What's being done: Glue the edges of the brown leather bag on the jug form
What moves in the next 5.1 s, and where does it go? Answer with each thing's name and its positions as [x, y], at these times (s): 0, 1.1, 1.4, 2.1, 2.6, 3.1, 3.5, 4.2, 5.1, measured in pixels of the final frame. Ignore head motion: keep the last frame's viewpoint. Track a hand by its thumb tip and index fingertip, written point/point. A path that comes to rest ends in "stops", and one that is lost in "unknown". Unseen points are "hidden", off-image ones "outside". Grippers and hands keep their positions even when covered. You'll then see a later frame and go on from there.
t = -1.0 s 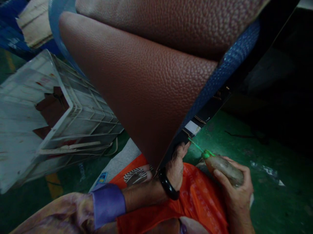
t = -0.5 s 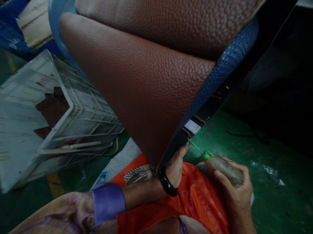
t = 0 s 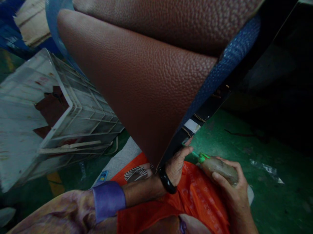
brown leather bag: hidden [160, 78] [155, 78] [155, 82] [153, 81] [157, 77] [161, 74] [166, 67] [169, 64]
glue bottle with green nozzle: [218, 168] [234, 165] [237, 154] [242, 143] [239, 144] [237, 146] [229, 148] [225, 150] [217, 158]
right hand: [213, 171]/[222, 164] [235, 166]/[238, 160] [237, 157]/[242, 151] [236, 143]/[245, 141] [237, 146]/[243, 142] [231, 145]/[240, 142] [226, 149]/[232, 145] [221, 151]/[226, 147] [214, 161]/[219, 155]

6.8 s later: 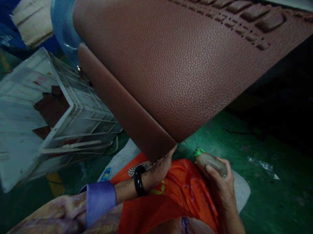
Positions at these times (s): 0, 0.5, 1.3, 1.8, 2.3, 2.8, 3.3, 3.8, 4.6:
brown leather bag: [171, 64] [167, 69] [167, 75] [177, 85] [164, 85] [157, 88] [159, 87] [163, 85] [167, 83]
glue bottle with green nozzle: [210, 164] [213, 160] [230, 165] [232, 166] [243, 152] [229, 147] [225, 150] [227, 148] [220, 154]
left hand: [164, 158]/[172, 147] [164, 158]/[171, 149] [146, 211]/[162, 199] [147, 50]/[140, 34] [180, 168]/[179, 158] [181, 146]/[187, 141] stops
right hand: [208, 165]/[215, 161] [210, 161]/[217, 157] [232, 165]/[235, 161] [234, 167]/[237, 162] [240, 154]/[245, 148] [227, 149]/[232, 144] [223, 151]/[227, 146] [225, 149]/[229, 144] [219, 155]/[222, 149]

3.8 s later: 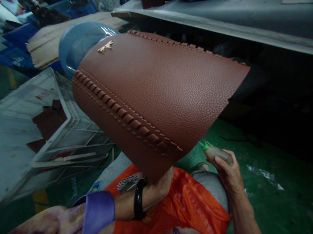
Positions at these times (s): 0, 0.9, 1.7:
glue bottle with green nozzle: [218, 155] [211, 162] [215, 161]
right hand: [215, 157]/[221, 152] [209, 164]/[214, 157] [213, 162]/[218, 157]

